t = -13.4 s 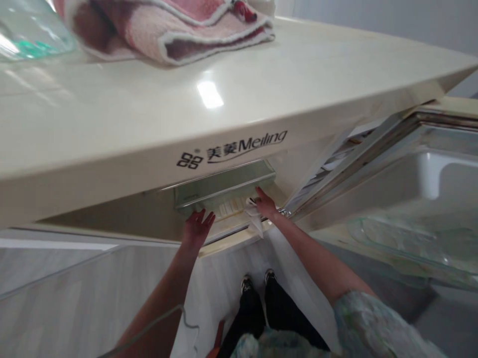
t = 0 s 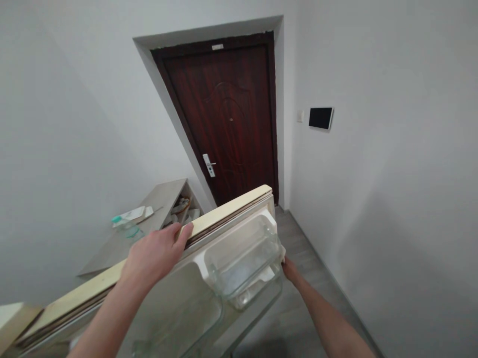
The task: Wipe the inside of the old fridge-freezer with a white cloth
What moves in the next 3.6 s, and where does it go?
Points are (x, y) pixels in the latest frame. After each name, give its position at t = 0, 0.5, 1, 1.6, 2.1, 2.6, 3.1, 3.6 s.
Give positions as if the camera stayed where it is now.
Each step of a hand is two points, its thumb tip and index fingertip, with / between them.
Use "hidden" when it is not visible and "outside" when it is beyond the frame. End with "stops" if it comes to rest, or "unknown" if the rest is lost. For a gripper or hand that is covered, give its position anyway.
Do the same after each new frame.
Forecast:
white cloth: (282, 254) (280, 260) (272, 249) (254, 221) (244, 244) (259, 230) (260, 239) (254, 255)
cream fridge door with clear bins: (187, 288) (195, 286) (193, 287) (195, 296) (197, 299) stops

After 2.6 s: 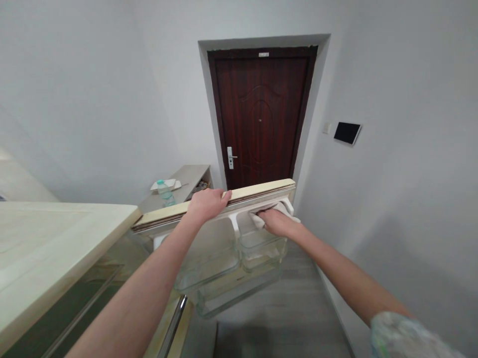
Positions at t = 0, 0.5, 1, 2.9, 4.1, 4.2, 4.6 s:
white cloth: (275, 211) (275, 218) (269, 226) (222, 258) (225, 254) (223, 251) (210, 253)
right hand: (268, 222)/(261, 221) (270, 239)/(267, 239) (261, 246)/(262, 247) (186, 263)/(183, 260) (193, 268)/(185, 264) (194, 271)/(184, 269) (199, 283)/(196, 293)

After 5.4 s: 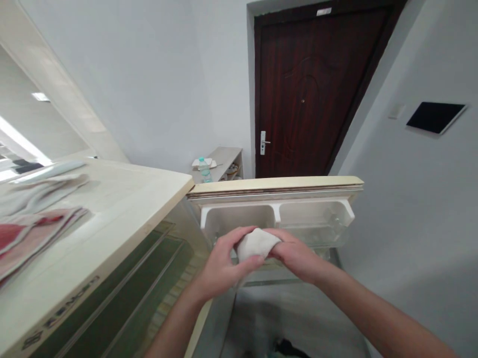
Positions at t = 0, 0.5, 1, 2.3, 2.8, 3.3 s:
white cloth: (256, 244) (195, 249) (191, 258) (183, 225) (205, 260) (215, 276)
cream fridge door with clear bins: (273, 221) (273, 227) (276, 225) (279, 221) (283, 219) (283, 219)
left hand: (261, 258)/(256, 232) (173, 226)/(175, 225) (142, 251)/(157, 238) (183, 223)/(185, 216) (209, 254)/(209, 251) (219, 269)/(217, 267)
right hand: (258, 254)/(248, 249) (278, 185)/(283, 185) (277, 184)/(285, 186) stops

